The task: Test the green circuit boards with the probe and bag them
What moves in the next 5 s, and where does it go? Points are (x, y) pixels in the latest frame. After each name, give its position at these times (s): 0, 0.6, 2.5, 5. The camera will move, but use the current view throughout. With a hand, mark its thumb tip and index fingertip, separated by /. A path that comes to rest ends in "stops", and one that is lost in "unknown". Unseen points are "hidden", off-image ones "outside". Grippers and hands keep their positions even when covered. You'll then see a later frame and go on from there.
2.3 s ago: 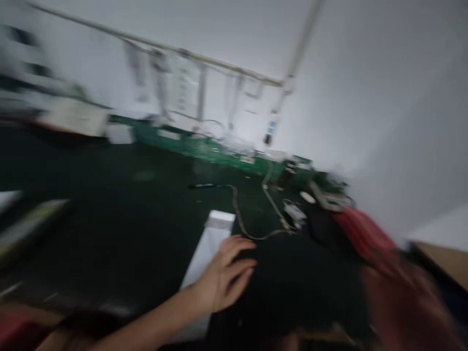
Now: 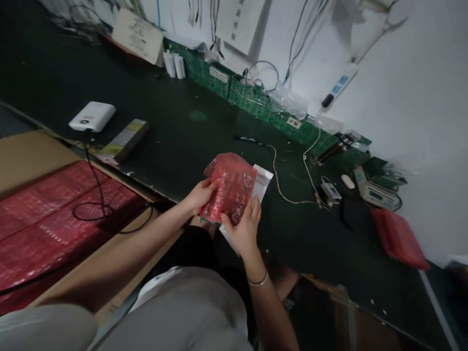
red bubble wrap sheet: (230, 187) (221, 198) (226, 199) (255, 219)
green circuit board: hidden hidden (202, 176) (212, 185)
right hand: (224, 215)/(250, 195) (251, 194)/(244, 189) (300, 256)/(302, 245) unknown

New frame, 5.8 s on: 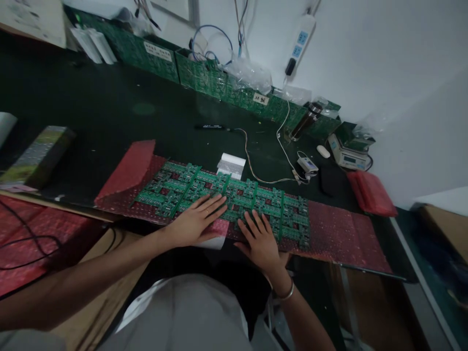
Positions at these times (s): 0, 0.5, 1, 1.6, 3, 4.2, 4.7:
red bubble wrap sheet: (238, 214) (236, 213) (240, 210) (234, 204) stops
green circuit board: (165, 188) (175, 186) (176, 184) stops
green circuit board: (295, 219) (294, 215) (289, 211) (285, 208) (292, 214) stops
test probe with thin cable: (229, 129) (229, 129) (229, 129) (225, 127) (358, 200) (302, 193) (300, 194)
left hand: (218, 233)/(226, 210) (177, 200)/(177, 182) unknown
right hand: (237, 242)/(239, 222) (280, 234)/(287, 219) (295, 225)/(302, 212) (290, 197)/(288, 196) (364, 189)/(365, 190) (300, 192)/(300, 194) (300, 194)/(302, 196)

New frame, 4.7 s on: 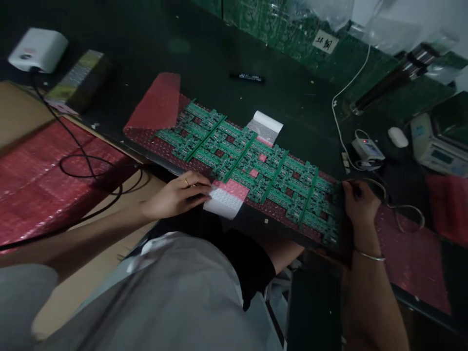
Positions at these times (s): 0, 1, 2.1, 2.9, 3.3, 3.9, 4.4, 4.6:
test probe with thin cable: (347, 183) (365, 180) (357, 214) (342, 217) (339, 218) (339, 216) (363, 220) (365, 220)
left hand: (208, 196)/(212, 193) (334, 188)/(334, 194) (330, 196)/(333, 197) (217, 180)/(225, 175) (212, 196)/(216, 193) (223, 197)/(227, 198) (327, 229)/(327, 233) (330, 230)/(326, 232)
right hand: (345, 183)/(345, 187) (360, 178)/(354, 184) (354, 211)/(349, 216) (341, 218)/(336, 220) (337, 219)/(336, 222) (338, 217)/(336, 221) (359, 219)/(350, 221) (364, 219)/(354, 220)

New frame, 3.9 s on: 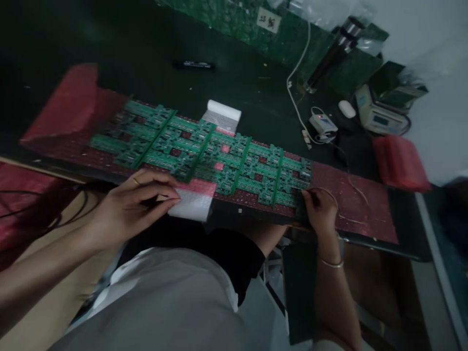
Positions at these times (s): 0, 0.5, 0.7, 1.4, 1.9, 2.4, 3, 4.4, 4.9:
test probe with thin cable: (306, 191) (323, 190) (324, 189) (312, 186) (298, 183) (296, 183) (295, 182) (311, 174) (280, 140)
left hand: (181, 199)/(187, 200) (299, 206)/(299, 209) (301, 206)/(299, 208) (299, 228)/(302, 211) (220, 205)/(231, 195) (176, 203)/(180, 199) (195, 179)/(200, 183) (287, 189)/(283, 179) (219, 203)/(230, 191)
right hand: (306, 193)/(305, 197) (322, 189)/(317, 193) (326, 189)/(320, 192) (313, 188)/(309, 186) (298, 185)/(292, 184) (295, 187)/(295, 187) (294, 186)/(294, 184) (311, 174)/(310, 176) (276, 141)/(276, 146)

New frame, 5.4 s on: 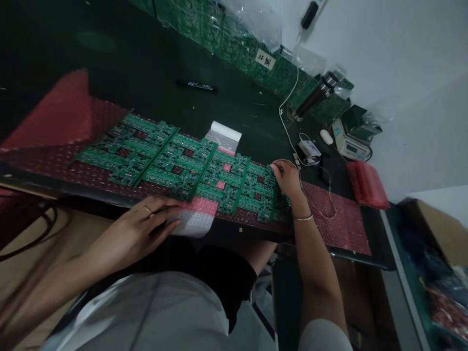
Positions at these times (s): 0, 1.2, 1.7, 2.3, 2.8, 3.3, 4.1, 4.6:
test probe with thin cable: (273, 164) (273, 165) (277, 162) (279, 161) (272, 194) (269, 196) (268, 197) (277, 195)
left hand: (174, 220)/(186, 214) (180, 225)/(184, 228) (260, 174)/(261, 178) (267, 175)/(269, 177) (258, 184)/(270, 182) (221, 193)/(231, 189) (184, 225)/(188, 228) (260, 211)/(262, 215)
right hand: (271, 164)/(271, 167) (272, 165)/(272, 168) (276, 162)/(275, 166) (279, 160)/(276, 165) (272, 192)/(271, 196) (267, 199)/(266, 201) (267, 199)/(267, 201) (275, 196)/(274, 199)

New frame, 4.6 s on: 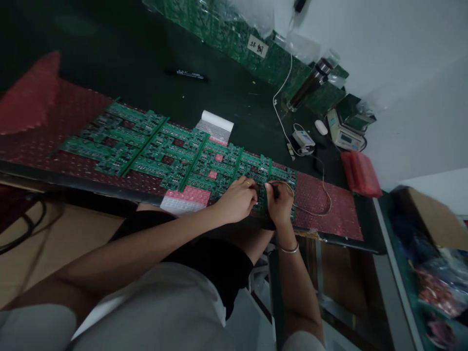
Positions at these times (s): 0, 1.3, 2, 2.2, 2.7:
test probe with thin cable: (268, 183) (249, 178) (249, 176) (249, 176) (260, 173)
left hand: (252, 200)/(254, 204) (256, 222)/(256, 205) (184, 212)/(189, 214) (180, 213)/(185, 218) (243, 164)/(245, 170)
right hand: (266, 184)/(266, 188) (249, 180)/(245, 180) (249, 179)/(248, 180) (249, 179)/(248, 179) (258, 176)/(256, 175)

